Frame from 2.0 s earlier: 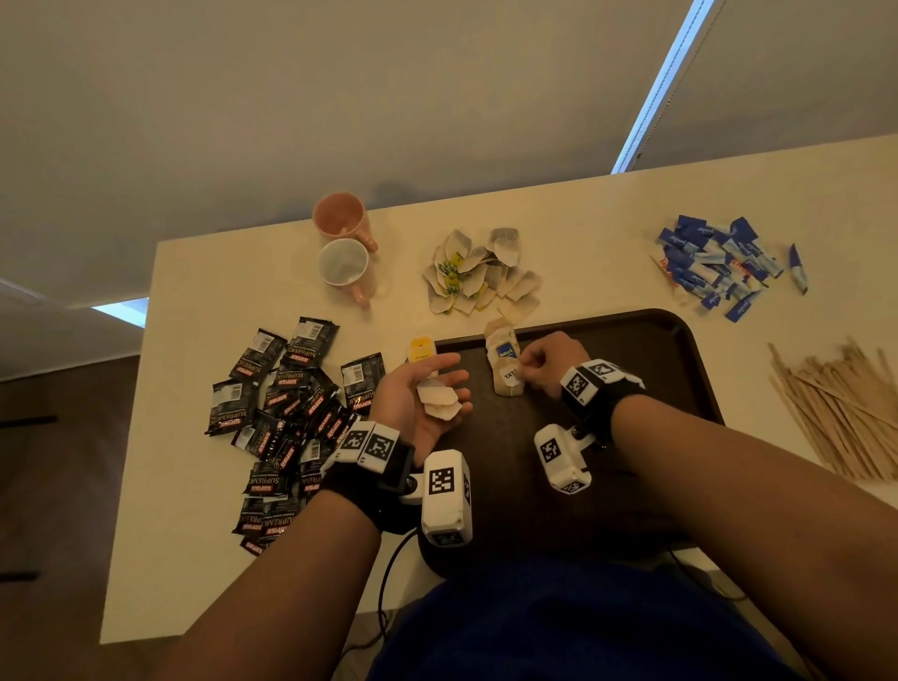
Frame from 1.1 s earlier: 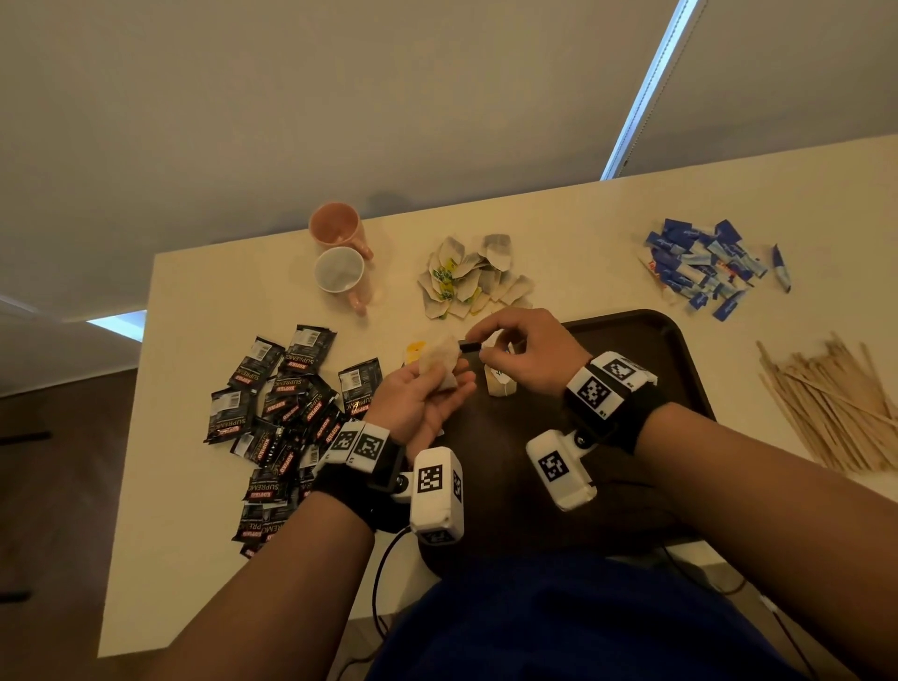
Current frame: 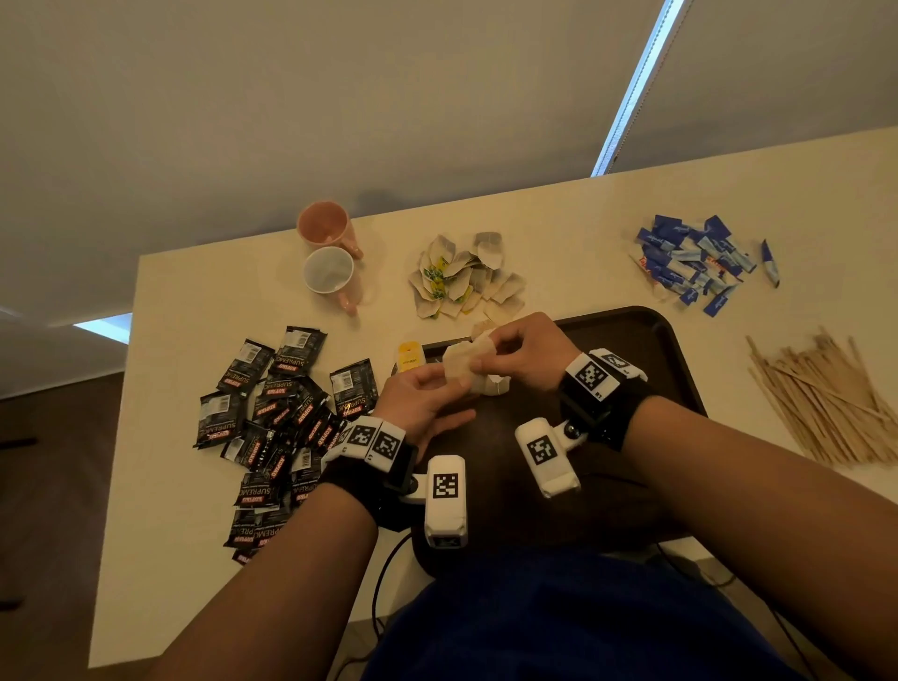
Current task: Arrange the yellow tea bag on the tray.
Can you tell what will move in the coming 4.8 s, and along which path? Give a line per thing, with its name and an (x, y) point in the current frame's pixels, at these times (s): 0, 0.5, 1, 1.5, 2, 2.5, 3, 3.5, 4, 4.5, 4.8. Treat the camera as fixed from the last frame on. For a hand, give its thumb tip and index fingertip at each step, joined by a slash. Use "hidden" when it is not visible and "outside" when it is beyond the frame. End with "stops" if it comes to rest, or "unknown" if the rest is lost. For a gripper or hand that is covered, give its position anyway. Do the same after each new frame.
white tea bag: (467, 361) (501, 397) (499, 390) (502, 392) (502, 402) stops
bunch of tea bags: (491, 277) (491, 277) (491, 277) (491, 277) (491, 277) (491, 277) (492, 271) (478, 275) (501, 270) (523, 238) (488, 290)
left hand: (464, 383)/(465, 368) (441, 380)/(451, 375) (481, 401)/(482, 395) (487, 398)/(487, 387) (487, 392)/(478, 375) (491, 390)/(490, 369) (476, 361)/(481, 353) (471, 350)/(478, 343) (476, 351)/(483, 344) (488, 345)/(486, 333) (510, 327)/(470, 293)
right hand: (473, 361)/(474, 355) (502, 395)/(507, 390) (515, 389)/(520, 394) (510, 393)/(516, 387) (506, 388)/(518, 380) (510, 378)/(510, 368) (509, 304)/(488, 240) (496, 287)/(478, 262) (518, 269)/(510, 256) (533, 240)/(527, 219) (492, 295)/(481, 280)

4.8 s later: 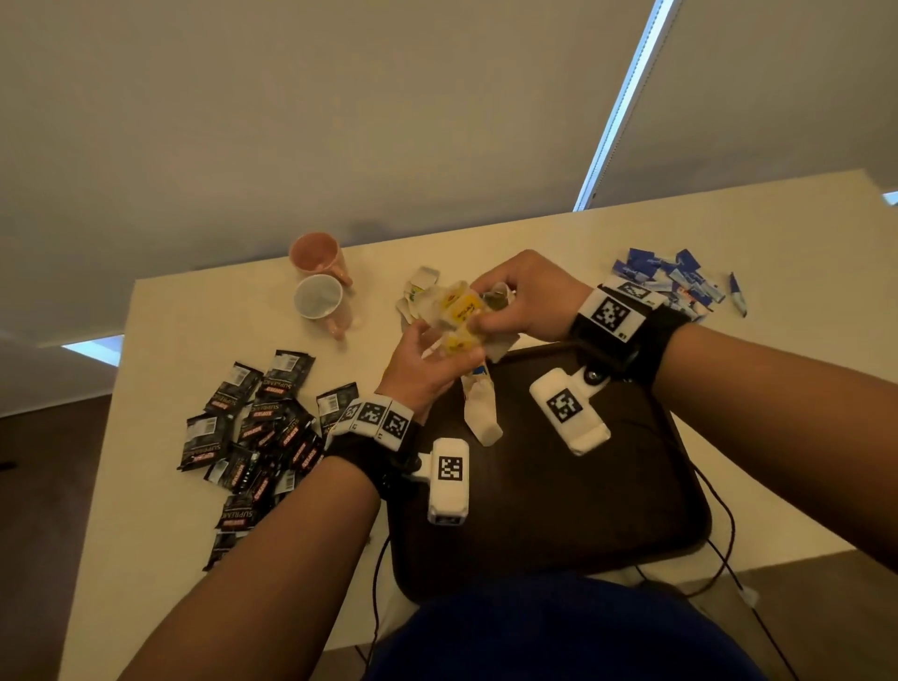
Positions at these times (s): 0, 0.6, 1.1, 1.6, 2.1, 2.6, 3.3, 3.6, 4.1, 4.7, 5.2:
bunch of tea bags: (466, 317) (435, 371) (430, 379) (430, 384) (394, 394) (374, 388) (392, 382) (395, 381) (375, 389) (378, 389) (384, 389)
green-tagged tea bag: hidden (467, 352) (473, 348) (476, 353) (457, 333) (418, 374) hidden hidden hidden hidden hidden
green-tagged tea bag: hidden hidden (446, 363) (447, 368) (405, 373) (385, 366) (403, 363) (410, 364) (420, 370) stops
left hand: (487, 352)/(451, 320) (453, 356)/(459, 351) (440, 367)/(440, 362) (441, 370)/(438, 362) (400, 378)/(397, 380) (381, 373)/(379, 375) (397, 369)/(394, 366) (402, 371)/(403, 371) (383, 374)/(382, 377) (387, 374)/(386, 380) (393, 375)/(391, 380)
right hand: (469, 322)/(459, 309) (450, 380)/(445, 346) (457, 361)/(452, 349) (465, 359)/(464, 357) (456, 324)/(458, 326) (418, 376)/(425, 372) (388, 349)/(397, 356) (407, 361)/(406, 359) (423, 354)/(424, 354) (416, 362)/(420, 341) (418, 366)/(425, 347)

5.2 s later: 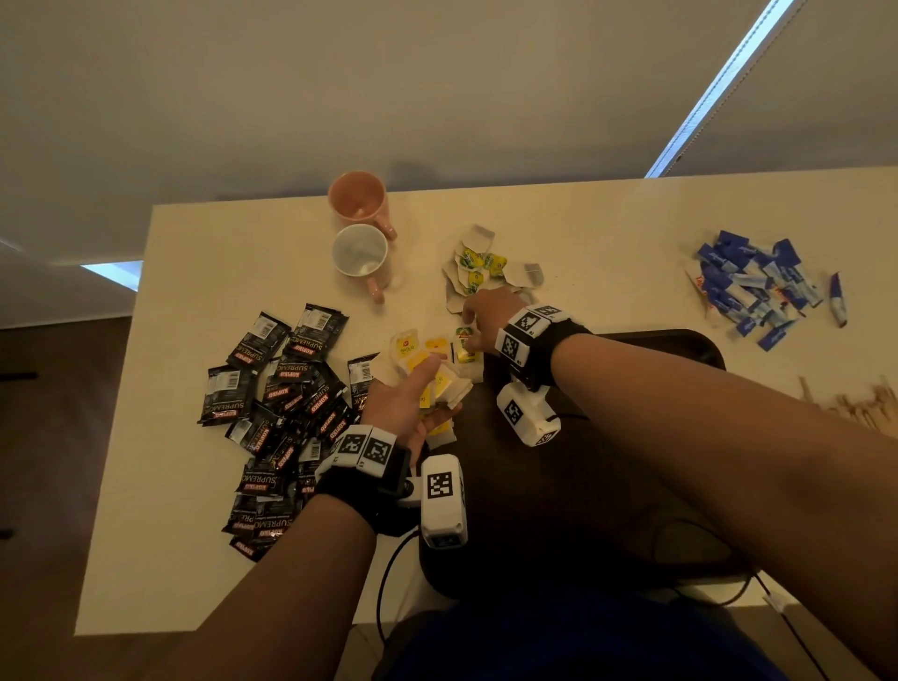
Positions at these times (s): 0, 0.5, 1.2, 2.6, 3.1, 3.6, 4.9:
bunch of tea bags: (428, 369) (430, 372) (444, 391) (394, 414) (397, 412) (412, 423) (381, 412)
yellow-tagged tea bag: hidden (409, 349) (429, 357) (441, 445) (439, 440) (436, 448) (436, 448)
yellow-tagged tea bag: hidden hidden hidden (388, 399) (390, 398) (410, 400) (438, 459)
left hand: (441, 356)/(435, 358) (443, 359)/(440, 359) (453, 372)/(448, 361) (411, 398)/(410, 394) (412, 395)/(409, 392) (421, 392)/(429, 383) (408, 413)/(400, 399)
right hand: (463, 343)/(471, 321) (474, 343)/(473, 333) (428, 346)/(429, 338) (437, 455)/(467, 437) (435, 443)/(464, 434) (423, 394)/(425, 381) (438, 453)/(444, 445)

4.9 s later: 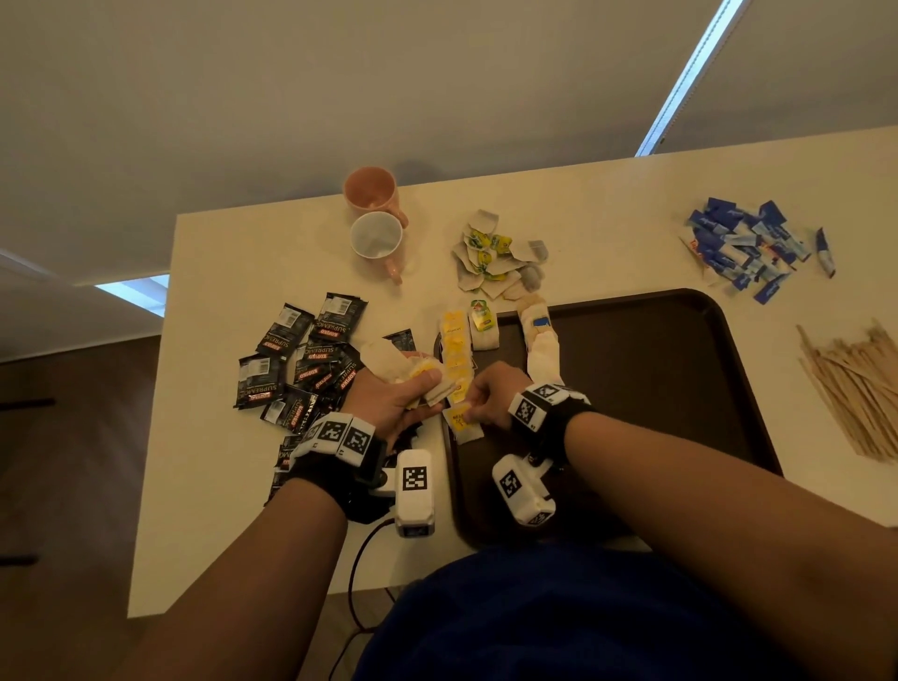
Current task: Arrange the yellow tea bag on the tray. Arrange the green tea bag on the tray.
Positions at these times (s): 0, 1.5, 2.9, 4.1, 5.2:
bunch of tea bags: (411, 371) (422, 374) (416, 368) (444, 383) (437, 337)
yellow-tagged tea bag: (428, 372) (459, 373) (468, 412) (470, 420) (470, 420)
green-tagged tea bag: hidden hidden (403, 356) (470, 303) (497, 308)
left hand: (435, 370)/(428, 358) (439, 366)/(445, 357) (429, 368)/(434, 360) (450, 382)/(451, 363) (443, 320)/(459, 314)
right hand: (464, 416)/(468, 409) (457, 375)/(467, 364) (464, 377)/(481, 382) (482, 289)/(476, 278) (513, 285)/(507, 278)

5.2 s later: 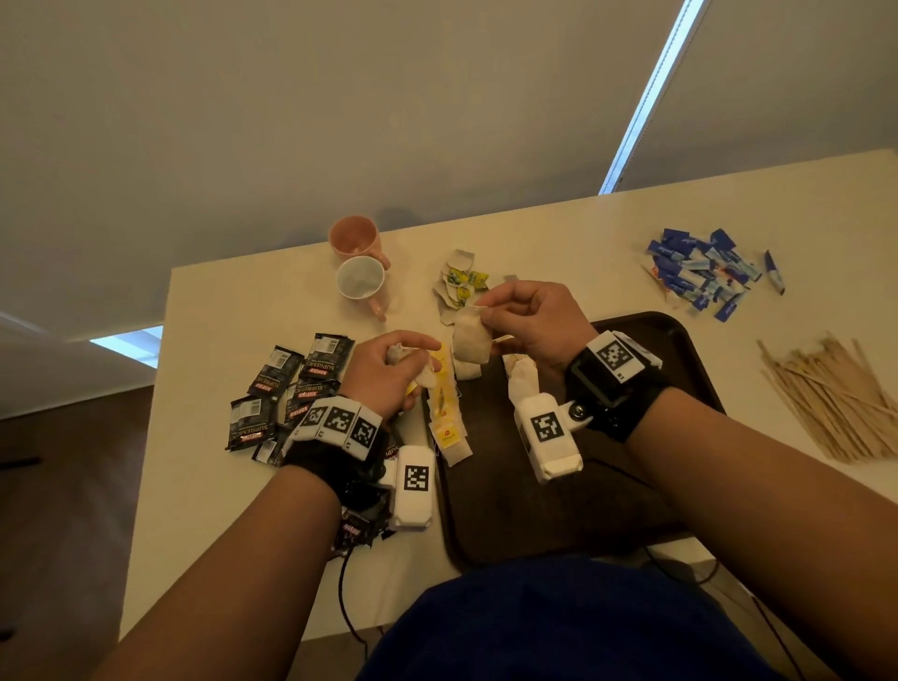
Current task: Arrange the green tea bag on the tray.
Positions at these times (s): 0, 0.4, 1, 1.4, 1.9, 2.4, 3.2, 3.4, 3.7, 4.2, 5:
bunch of tea bags: (418, 368) (436, 315) (484, 273) (504, 274) (499, 319) (483, 347) (464, 327) (460, 326) (445, 334) (403, 335) (404, 345)
green-tagged tea bag: (471, 337) (494, 327) (546, 280) (563, 280) (562, 329) (547, 355) (523, 322) (518, 320) (501, 341) (467, 366) (464, 366)
left hand: (423, 352)/(437, 345) (480, 312)/(482, 310) (532, 266)/(533, 270) (554, 267)/(555, 272) (545, 319)/(548, 319) (528, 344)/(531, 348) (503, 316)/(506, 319) (502, 317)/(504, 317) (486, 333)/(482, 334) (438, 323)/(439, 329) (434, 327)/(436, 338)
right hand: (484, 316)/(479, 310) (504, 305)/(499, 298) (510, 364)/(499, 366) (545, 369)/(532, 363) (548, 307)/(540, 310) (540, 289)/(531, 279) (531, 319)/(526, 315) (523, 315)/(523, 314) (501, 325)/(495, 322) (468, 360)/(466, 359) (467, 351)/(462, 343)

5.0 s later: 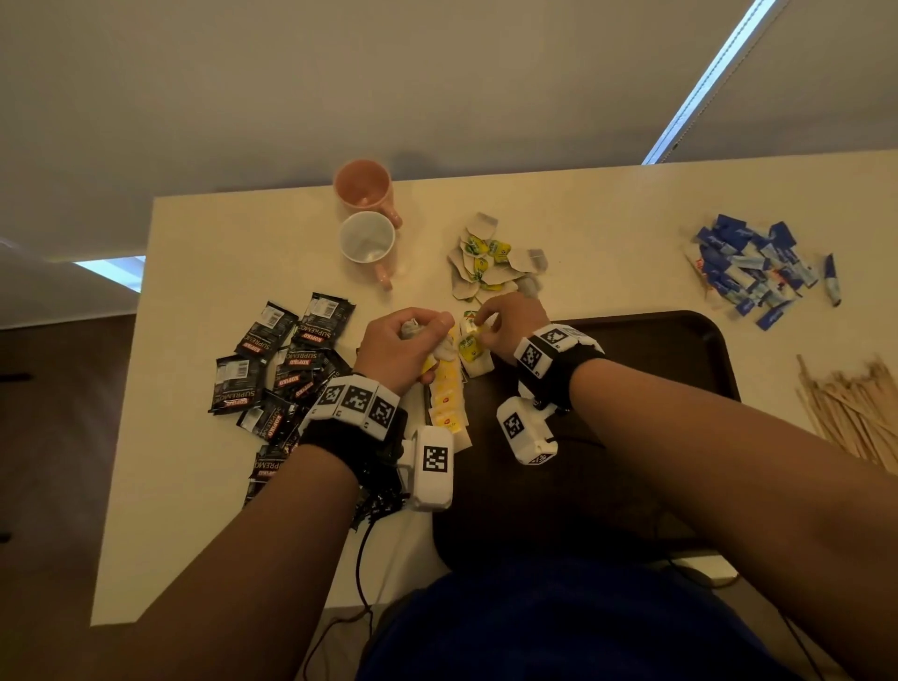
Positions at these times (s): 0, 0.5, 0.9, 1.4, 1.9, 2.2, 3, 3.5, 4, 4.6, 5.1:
bunch of tea bags: (411, 329) (429, 339) (432, 356) (410, 362) (407, 381) (407, 386) (414, 394) (437, 381) (433, 354) (440, 366) (428, 373)
green-tagged tea bag: (474, 352) (475, 358) (476, 364) (476, 373) stops
yellow-tagged tea bag: hidden (440, 361) (446, 368) (473, 416) (452, 445) (455, 457) (453, 467) stops
pale tea bag: hidden hidden hidden hidden hidden hidden (417, 390) (446, 380) (442, 350) (457, 368) (484, 355)
left hand: (447, 313)/(448, 324) (412, 289)/(461, 319) (431, 318)/(459, 333) (419, 355)/(423, 346) (417, 372)/(422, 365) (413, 377)/(418, 368) (404, 372)/(428, 367) (426, 389)/(446, 361) (429, 360)/(437, 344) (446, 363)/(457, 353) (424, 366)/(438, 357)
right hand: (479, 336)/(474, 327) (443, 348)/(442, 328) (453, 357)/(455, 349) (476, 387)/(482, 379) (449, 439)/(449, 434) (454, 458)/(484, 447) (467, 388)/(470, 385) (471, 379)/(473, 376) (519, 360)/(514, 356) (470, 359)/(466, 349) (509, 345)/(496, 338)

